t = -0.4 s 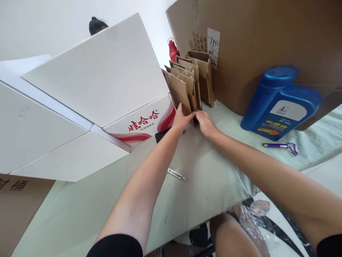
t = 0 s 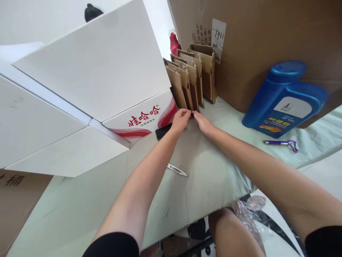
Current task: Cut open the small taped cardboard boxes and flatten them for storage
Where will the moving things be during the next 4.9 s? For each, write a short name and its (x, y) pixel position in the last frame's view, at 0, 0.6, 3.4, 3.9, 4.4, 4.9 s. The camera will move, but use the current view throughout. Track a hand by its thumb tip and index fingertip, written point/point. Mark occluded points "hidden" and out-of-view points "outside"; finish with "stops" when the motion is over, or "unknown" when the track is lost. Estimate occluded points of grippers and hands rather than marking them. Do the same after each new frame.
flattened brown cardboard box: (177, 89) (182, 96) stops
small taped cardboard box: hidden hidden (40, 165) outside (30, 223) (76, 224)
left hand: (190, 112)/(190, 114) (122, 184)/(125, 184) (30, 254)/outside outside outside outside

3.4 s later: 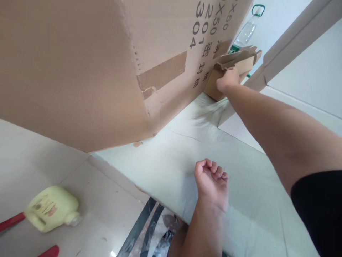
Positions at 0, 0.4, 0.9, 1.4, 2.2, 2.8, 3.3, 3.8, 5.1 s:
small taped cardboard box: (220, 80) (209, 98) (261, 154) outside outside outside outside outside outside
left hand: (207, 162)/(208, 168) (192, 161)/(196, 169) (193, 160)/(195, 169) (238, 169)/(237, 177) outside outside outside outside outside
right hand: (219, 83)/(225, 74) (218, 115)/(209, 105) outside/(334, 210) unknown

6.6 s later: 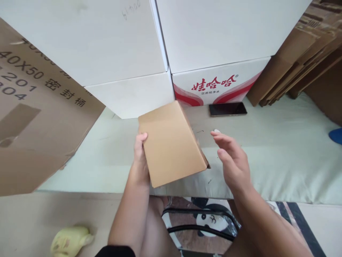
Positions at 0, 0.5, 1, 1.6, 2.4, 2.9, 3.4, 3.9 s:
white utility knife: (217, 133) (217, 133) (221, 137) (225, 140) (225, 131) (245, 127) (268, 142) (240, 154)
right hand: (212, 150)/(209, 142) (216, 146)/(207, 123) (215, 140)/(210, 124) (227, 143)/(230, 136) (223, 140)/(222, 133) (237, 130)/(239, 127) (287, 128)/(277, 137) (214, 152)/(215, 148)

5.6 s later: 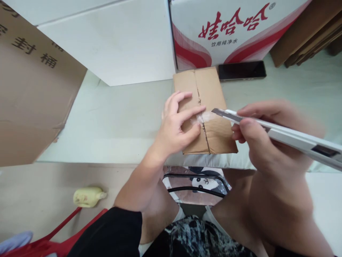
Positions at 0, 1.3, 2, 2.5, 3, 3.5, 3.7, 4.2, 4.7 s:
white utility knife: hidden (259, 141) (258, 143) (260, 143) (260, 145) (257, 146) (253, 147) (255, 150) (259, 150)

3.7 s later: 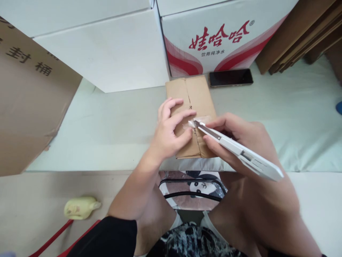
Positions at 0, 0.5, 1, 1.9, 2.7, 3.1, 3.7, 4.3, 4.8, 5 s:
small taped cardboard box: (192, 117) (192, 116) (192, 116) (192, 116) (197, 117) (192, 118) (188, 119) (200, 106) (202, 125) (199, 131)
white utility knife: (240, 151) (242, 153) (246, 153) (250, 153) (237, 106) (212, 119) (220, 123) (237, 131) hidden hidden
left hand: (190, 129)/(194, 115) (191, 128)/(195, 115) (193, 128)/(194, 115) (193, 128)/(195, 115) (186, 132)/(194, 122) (178, 130)/(177, 123) (167, 128)/(167, 126) (164, 119)/(173, 116) (128, 122)/(128, 104) (113, 116)/(141, 116)
right hand: (205, 138)/(204, 134) (208, 141)/(207, 135) (208, 141)/(208, 136) (210, 141)/(211, 139) (230, 115)/(232, 107) (217, 121)/(216, 112) (208, 149)/(191, 128) (249, 100)/(246, 100) (274, 102)/(265, 100) (267, 105)/(257, 107)

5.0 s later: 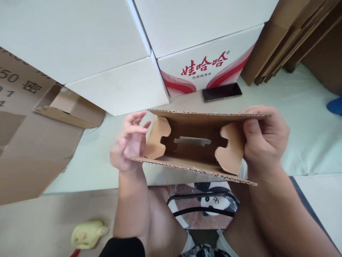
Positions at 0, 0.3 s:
left hand: (126, 139)/(146, 136) (160, 136)/(170, 136)
right hand: (244, 118)/(239, 120) (223, 121)/(233, 115)

